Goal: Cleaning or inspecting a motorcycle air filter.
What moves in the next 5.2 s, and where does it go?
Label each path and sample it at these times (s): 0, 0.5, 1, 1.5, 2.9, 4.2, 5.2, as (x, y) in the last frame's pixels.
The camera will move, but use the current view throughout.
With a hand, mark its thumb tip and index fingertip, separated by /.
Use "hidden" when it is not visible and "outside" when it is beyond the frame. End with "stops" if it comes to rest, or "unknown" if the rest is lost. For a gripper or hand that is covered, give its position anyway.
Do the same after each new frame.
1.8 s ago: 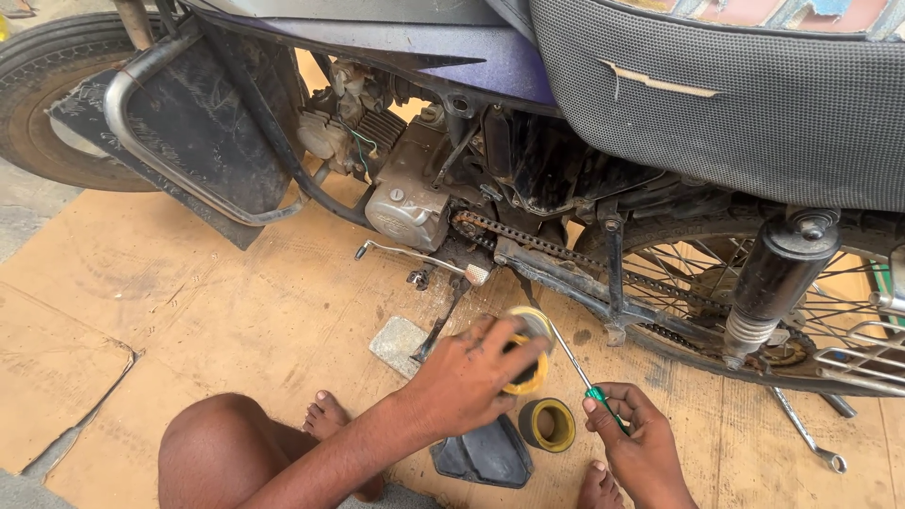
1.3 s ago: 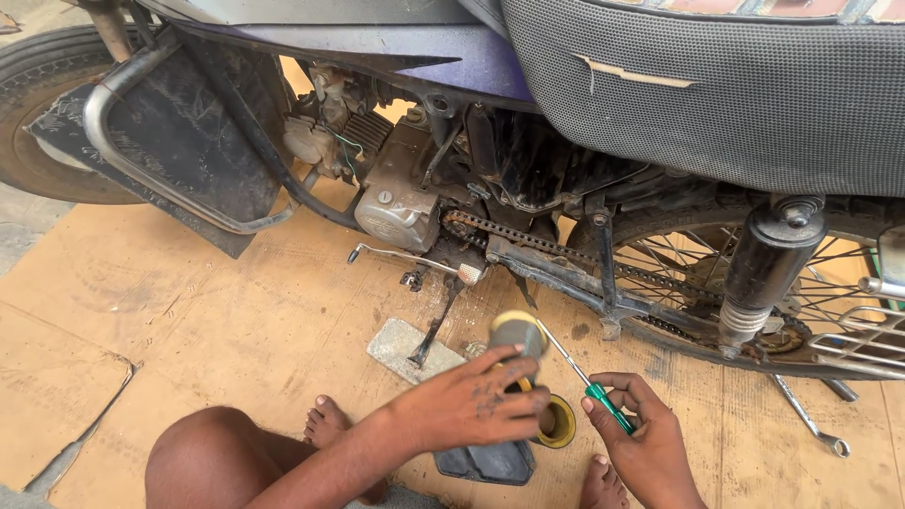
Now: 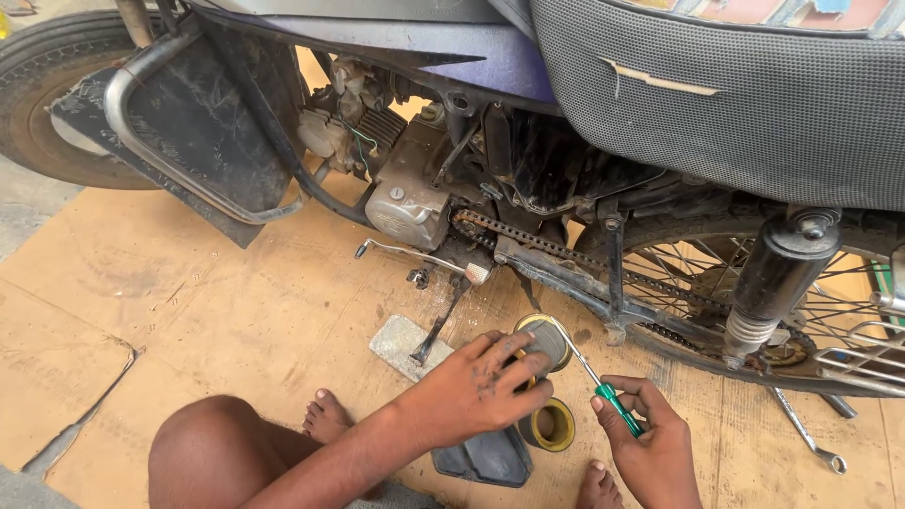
cylindrical mesh air filter with yellow rims: (540, 349) (532, 345) (521, 325) (507, 320) (532, 339) (520, 328) (531, 331)
green-handled screwdriver: (598, 383) (601, 377) (595, 376) (589, 375) (583, 377) (557, 414) (560, 400)
left hand: (513, 400)/(544, 383) (510, 402)/(527, 328) (522, 356)/(476, 319) (521, 341)/(471, 309) (541, 390)/(546, 330) (537, 387)/(510, 302) (539, 385)/(528, 295)
right hand: (596, 404)/(603, 385) (598, 397)/(608, 377) (591, 398)/(593, 386) (590, 392)/(583, 389) (591, 383)/(579, 394) (562, 434)/(561, 404) (564, 418)/(565, 397)

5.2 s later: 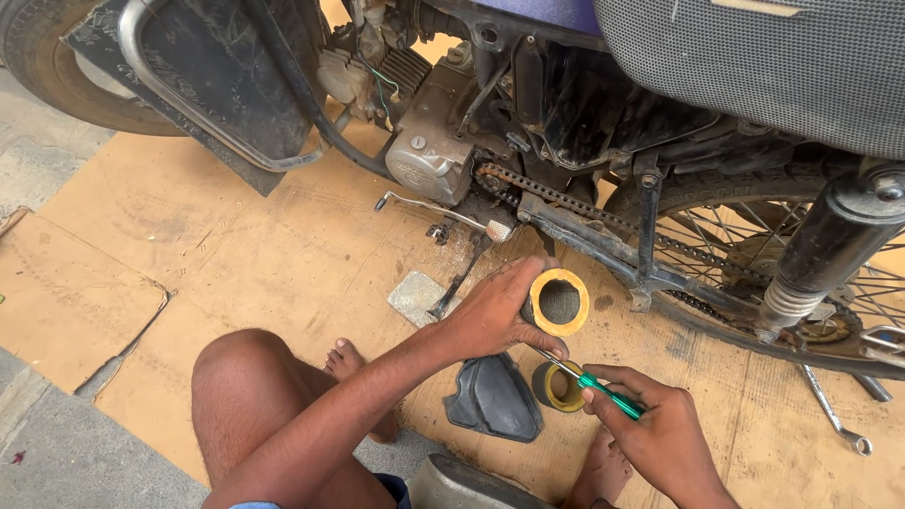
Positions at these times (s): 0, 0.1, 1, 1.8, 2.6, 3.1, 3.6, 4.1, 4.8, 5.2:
cylindrical mesh air filter with yellow rims: (556, 304) (556, 307) (556, 346) (552, 344) (552, 350) (550, 352) (555, 356) (558, 335) (558, 333) (550, 320)
green-handled screwdriver: (581, 376) (580, 375) (577, 386) (580, 386) (567, 406) (577, 389) (553, 394) (548, 392) (544, 400) (547, 403)
left hand: (561, 359)/(554, 266) (561, 364)/(557, 268) (559, 401)/(584, 316) (565, 392)/(574, 321) (568, 394)/(571, 336) (562, 398)/(569, 337) (569, 402)/(576, 336) (578, 382)/(553, 310) (553, 371)/(570, 305) (564, 361)/(566, 300)
right hand: (585, 394)/(586, 373) (584, 391)/(586, 371) (586, 400)/(584, 388) (586, 404)/(588, 378) (586, 432)/(578, 403) (605, 456)/(573, 385) (595, 445)/(565, 391) (566, 419)/(554, 380) (550, 425)/(549, 387) (554, 429)/(551, 393)

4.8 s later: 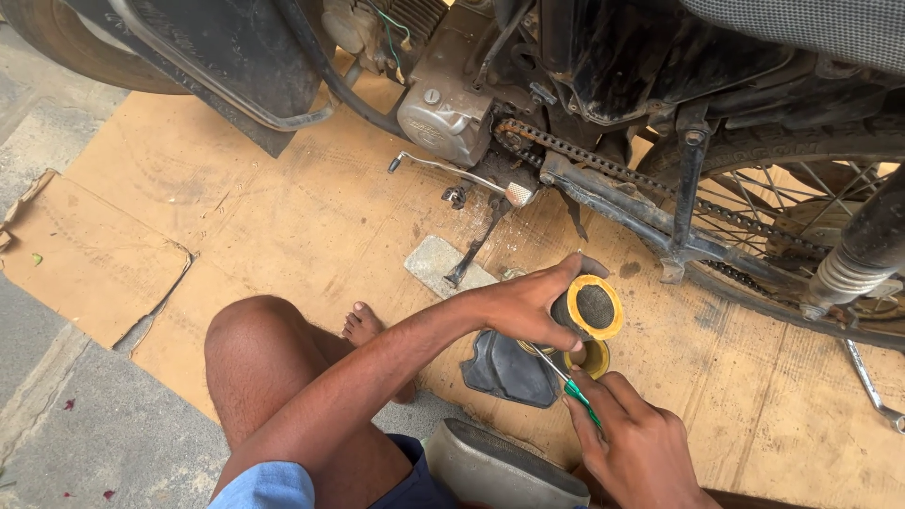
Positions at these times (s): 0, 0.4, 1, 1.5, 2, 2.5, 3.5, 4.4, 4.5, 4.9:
cylindrical mesh air filter with yellow rims: (584, 311) (575, 297) (587, 295) (595, 271) (574, 282) (575, 288) (569, 269) (552, 296) (553, 301) (562, 306)
green-handled screwdriver: (567, 382) (570, 385) (564, 368) (568, 354) (577, 373) (603, 384) (564, 357) (585, 376) (592, 376) (596, 374)
left hand: (577, 352)/(598, 280) (590, 342)/(594, 276) (607, 342)/(602, 254) (629, 309)/(597, 243) (613, 309)/(589, 247) (612, 325)/(600, 264) (576, 308)/(578, 222) (562, 347)/(601, 275) (558, 353)/(603, 281) (569, 361)/(603, 295)
right hand: (573, 409)/(573, 368) (577, 413)/(575, 375) (576, 398)/(574, 356) (570, 384)/(578, 349) (588, 401)/(585, 354) (626, 428)/(616, 378) (571, 387)/(574, 347) (611, 439)/(594, 372) (619, 424)/(603, 375) (631, 417)/(609, 378)

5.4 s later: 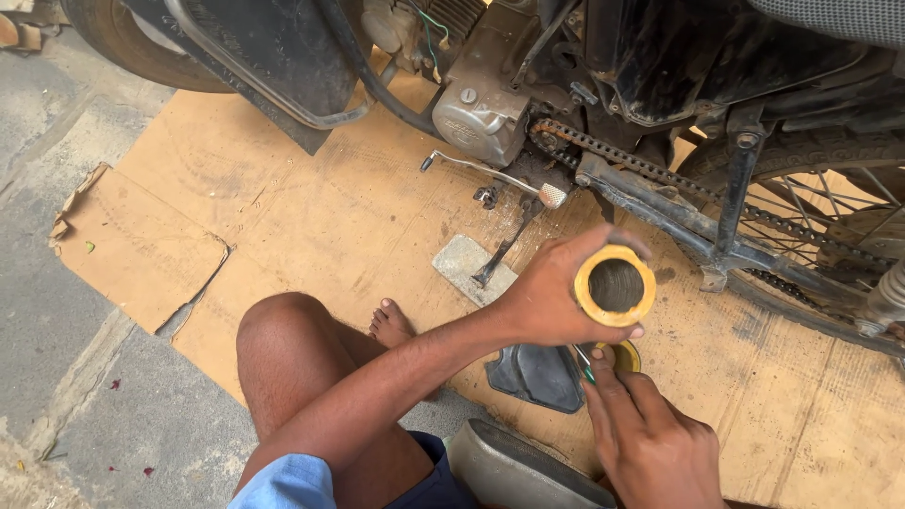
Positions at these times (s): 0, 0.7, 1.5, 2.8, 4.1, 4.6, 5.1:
cylindrical mesh air filter with yellow rims: (611, 288) (605, 265) (589, 278) (614, 281) (545, 287) (594, 281) (599, 254)
green-handled screwdriver: (587, 368) (592, 362) (644, 366) (579, 364) (619, 377) (605, 370) (572, 348)
left hand: (640, 335)/(644, 259) (608, 313)/(611, 203) (593, 336)/(633, 254) (637, 343)/(617, 234) (536, 326)/(602, 266) (619, 337)/(613, 244) (632, 299)/(591, 216)
right hand: (587, 394)/(596, 359) (592, 384)/(599, 350) (684, 409)/(658, 361) (579, 390)/(591, 348) (684, 420)/(641, 370) (638, 442)/(617, 359) (586, 390)/(584, 336)

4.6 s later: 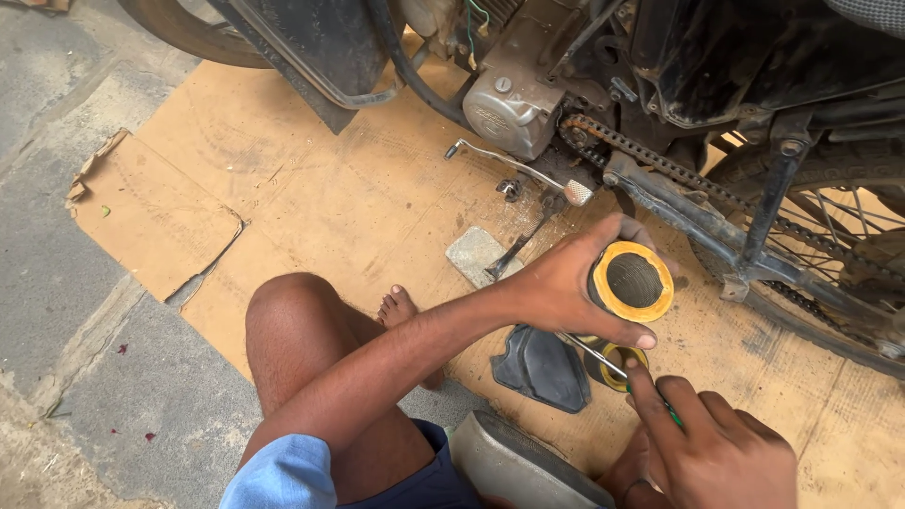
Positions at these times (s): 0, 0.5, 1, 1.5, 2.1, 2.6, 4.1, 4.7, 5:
cylindrical mesh air filter with yellow rims: (625, 284) (628, 259) (609, 255) (590, 271) (625, 277) (598, 255) (620, 302) (618, 283) (605, 277)
green-handled screwdriver: (622, 375) (591, 350) (600, 351) (639, 373) (618, 373) (601, 358) (601, 374) (578, 367) (602, 382)
left hand: (647, 343)/(647, 249) (660, 306)/(622, 220) (619, 298)/(631, 222) (588, 306)/(626, 246) (651, 329)/(628, 235) (644, 280)/(602, 208) (627, 355)/(649, 285) (637, 333)/(637, 256) (621, 329)/(632, 256)
right hand: (650, 450)/(636, 365) (602, 393)/(605, 339) (606, 379)/(609, 338) (682, 424)/(656, 366) (649, 422)/(625, 358) (614, 389)/(615, 352) (620, 412)/(609, 366) (579, 394)/(588, 355) (604, 409)/(607, 365)

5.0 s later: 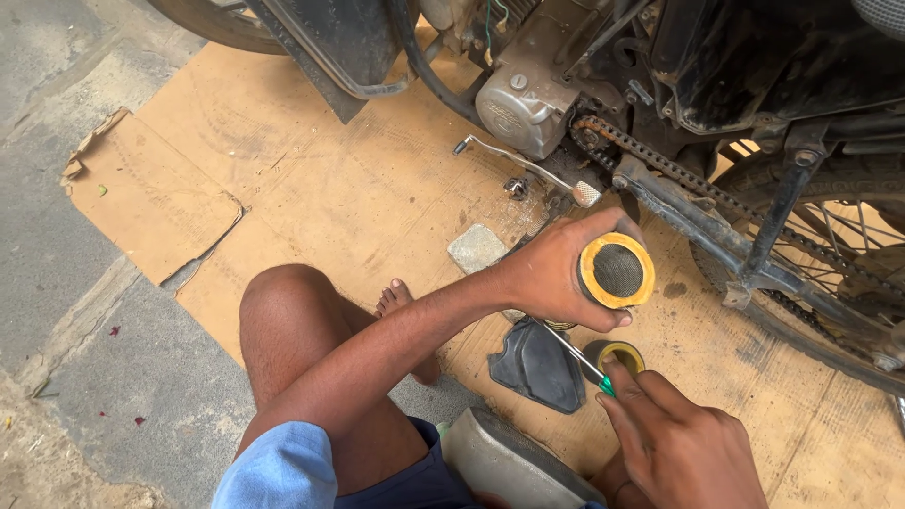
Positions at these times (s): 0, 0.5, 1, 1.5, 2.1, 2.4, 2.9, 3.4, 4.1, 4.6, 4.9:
cylindrical mesh air filter with yellow rims: (611, 273) (608, 238) (609, 263) (591, 270) (608, 263) (603, 257) (592, 273) (590, 261) (591, 250) (580, 240) (580, 240)
green-handled screwdriver: (601, 378) (574, 344) (584, 349) (575, 358) (573, 356) (556, 337) (560, 344) (562, 348) (547, 329) (568, 328) (562, 333)
left hand: (624, 325)/(638, 253) (642, 271)/(600, 207) (610, 305)/(613, 239) (608, 326)/(617, 266) (645, 316)/(611, 243) (632, 300)/(590, 236) (593, 313)/(606, 246) (616, 303)/(600, 218) (609, 285)/(581, 207) (607, 290)/(609, 215) (618, 271)/(613, 197)
right hand: (602, 404)/(606, 361) (572, 369)/(581, 333) (583, 374)/(592, 341) (578, 385)/(585, 354) (574, 377)/(579, 343) (554, 358)/(565, 331) (559, 367)/(570, 335) (562, 372)/(570, 338) (547, 347)/(560, 320) (569, 353)/(578, 319) (563, 356)/(566, 323)

